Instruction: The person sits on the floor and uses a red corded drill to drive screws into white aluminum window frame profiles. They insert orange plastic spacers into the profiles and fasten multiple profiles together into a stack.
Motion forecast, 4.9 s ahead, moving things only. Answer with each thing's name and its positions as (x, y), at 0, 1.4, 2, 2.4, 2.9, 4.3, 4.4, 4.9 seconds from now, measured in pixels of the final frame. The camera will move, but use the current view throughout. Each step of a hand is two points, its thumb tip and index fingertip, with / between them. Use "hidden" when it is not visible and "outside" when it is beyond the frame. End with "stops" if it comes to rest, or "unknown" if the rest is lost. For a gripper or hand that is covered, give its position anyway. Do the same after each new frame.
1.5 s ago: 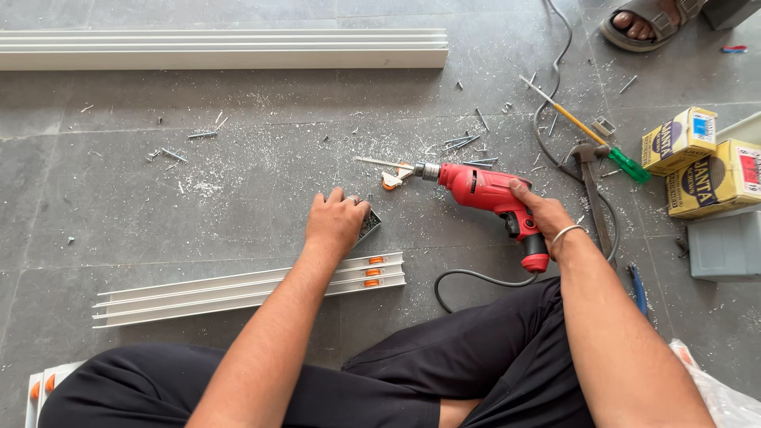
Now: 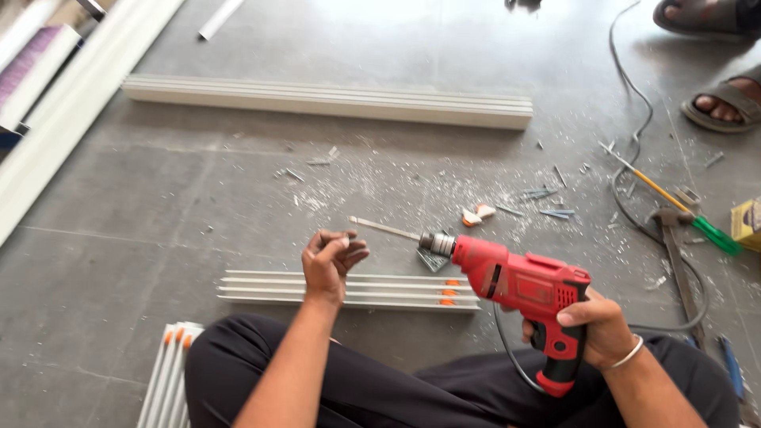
red corded drill: (523, 285) (570, 288) (553, 291) (499, 283) (508, 283) (485, 289) (481, 289) (488, 285)
small metal screw: (351, 241) (383, 254) hidden hidden hidden hidden hidden hidden
left hand: (343, 240)/(342, 237) (380, 254)/(386, 254) (430, 313)/(447, 303) (429, 312)/(448, 303) (450, 319)/(464, 301) (451, 320)/(470, 303) stops
right hand: (568, 319)/(522, 281) (609, 324)/(576, 271) (593, 339)/(556, 258) (536, 320)/(503, 256) (543, 320)/(507, 263) (520, 326)/(496, 281) (515, 325)/(490, 281) (521, 325)/(493, 276)

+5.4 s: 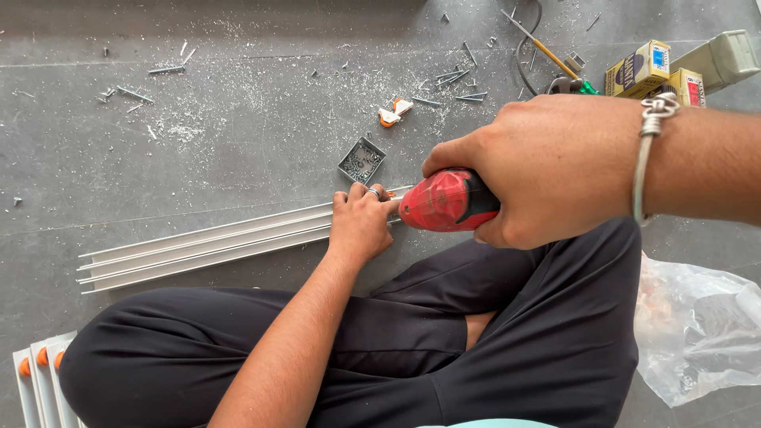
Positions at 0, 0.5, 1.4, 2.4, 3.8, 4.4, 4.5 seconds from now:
red corded drill: (446, 201) (444, 200) (429, 205) (478, 192) (566, 123) (512, 142) (513, 132)
left hand: (378, 226)/(401, 205) (377, 226)/(400, 207) (378, 238)/(379, 212) (486, 140)/(483, 107) (366, 223)/(353, 209) (343, 158)/(349, 155) (342, 162)/(348, 159)
right hand: (497, 231)/(449, 188) (493, 231)/(448, 188) (502, 226)/(483, 199) (507, 209)/(471, 182) (594, 169)/(551, 96) (541, 146)/(508, 139) (543, 139)/(509, 132)

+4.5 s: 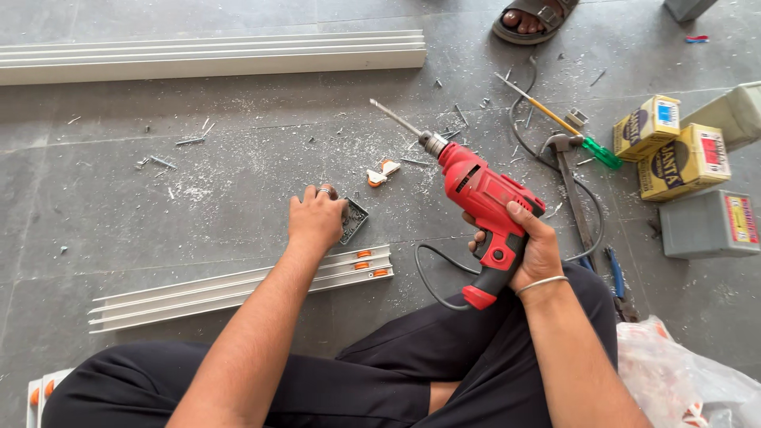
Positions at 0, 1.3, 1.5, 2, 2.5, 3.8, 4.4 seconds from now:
red corded drill: (487, 196) (448, 251) (451, 246) (449, 234) (387, 247) (380, 250) (379, 251)
small metal screw: hidden (269, 211) (279, 223) (356, 254) hidden hidden hidden
left hand: (334, 218)/(342, 216) (266, 208)/(274, 214) (274, 216)/(281, 219) (337, 267)/(356, 253) (348, 278)/(371, 259) (365, 285)/(373, 261) (368, 285)/(373, 259)
right hand: (514, 205)/(487, 194) (465, 271)/(443, 234) (475, 276)/(454, 228) (467, 280)/(439, 195) (404, 288)/(392, 213) (404, 290)/(390, 219) (403, 292)/(390, 226)

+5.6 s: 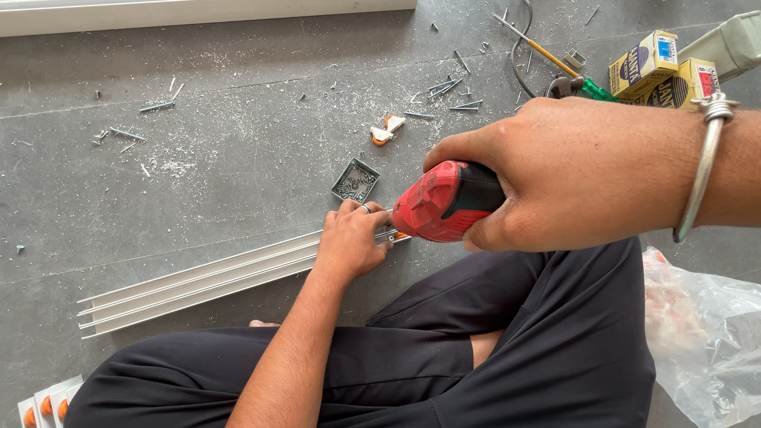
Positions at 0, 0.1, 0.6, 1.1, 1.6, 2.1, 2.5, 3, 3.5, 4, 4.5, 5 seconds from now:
red corded drill: (444, 202) (445, 203) (442, 205) (442, 206) (436, 207) (431, 213) (418, 216) (434, 207) (432, 205) (429, 206) (481, 197) (480, 195)
left hand: (388, 246)/(389, 219) (386, 243)/(386, 220) (380, 242)/(381, 231) (380, 239)/(382, 231) (375, 238)/(377, 232) (370, 241)/(374, 236) (361, 245)/(359, 211) (374, 237)/(379, 229) (379, 233)/(382, 229) (383, 231)/(383, 230) (378, 227)/(380, 219) (382, 226)/(381, 218)
right hand: (484, 242)/(447, 180) (481, 243)/(443, 180) (484, 245)/(451, 186) (481, 243)/(448, 191) (476, 245)/(446, 198) (482, 249)/(451, 213) (471, 239)/(439, 209) (479, 245)/(444, 195) (471, 245)/(431, 185) (468, 242)/(427, 188) (543, 201)/(437, 187) (575, 191)/(442, 203)

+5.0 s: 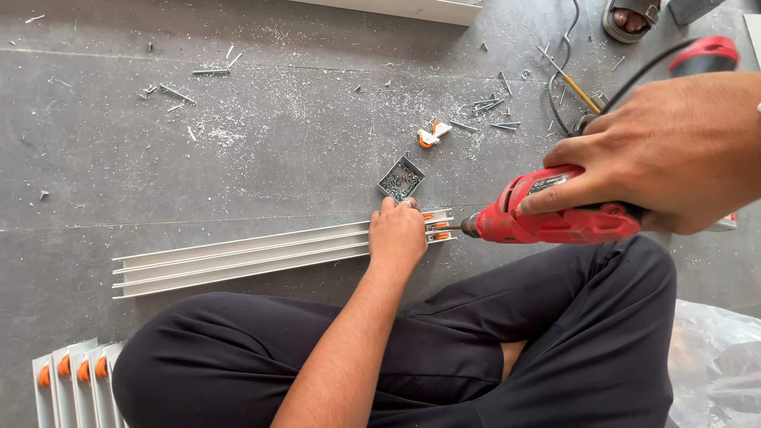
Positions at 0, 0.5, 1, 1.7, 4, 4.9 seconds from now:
red corded drill: (553, 210) (549, 212) (611, 121) (556, 153) (581, 223) (508, 199)
small metal screw: hidden hidden hidden hidden (358, 168) (408, 207)
left hand: (413, 227)/(412, 219) (410, 230)/(414, 222) (405, 209)/(398, 195) (396, 160)/(386, 152) (367, 136)/(374, 142) (405, 241)/(412, 205)
right hand: (648, 219)/(513, 212) (619, 191)/(509, 212) (635, 164)/(627, 95) (578, 164)/(545, 151) (601, 263)/(569, 184) (529, 237)/(502, 176)

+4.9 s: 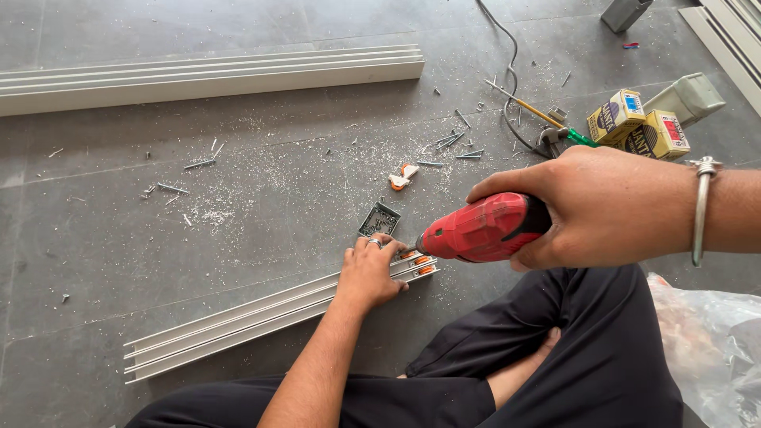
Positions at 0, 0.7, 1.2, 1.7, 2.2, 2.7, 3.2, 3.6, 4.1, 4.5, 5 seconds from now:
red corded drill: (485, 228) (473, 227) (482, 221) (480, 220) (483, 220) (443, 230) (473, 231) (490, 236) (489, 240) (526, 214) (530, 231)
left hand: (404, 290)/(405, 249) (409, 289)/(409, 249) (418, 286)/(417, 246) (421, 284)/(415, 243) (421, 285)/(413, 243) (426, 264)/(414, 239) (420, 293)/(410, 253) (427, 288)/(425, 252) (424, 287)/(427, 256) (425, 290)/(418, 243) (346, 320)/(338, 273)
right hand: (516, 267)/(474, 204) (503, 264)/(459, 200) (522, 246)/(477, 197) (511, 244)/(468, 208) (520, 240)/(480, 217) (497, 258)/(484, 240) (520, 255)/(487, 222) (541, 265)/(469, 219) (545, 262)/(467, 229) (588, 232)/(493, 199) (563, 261)/(528, 230)

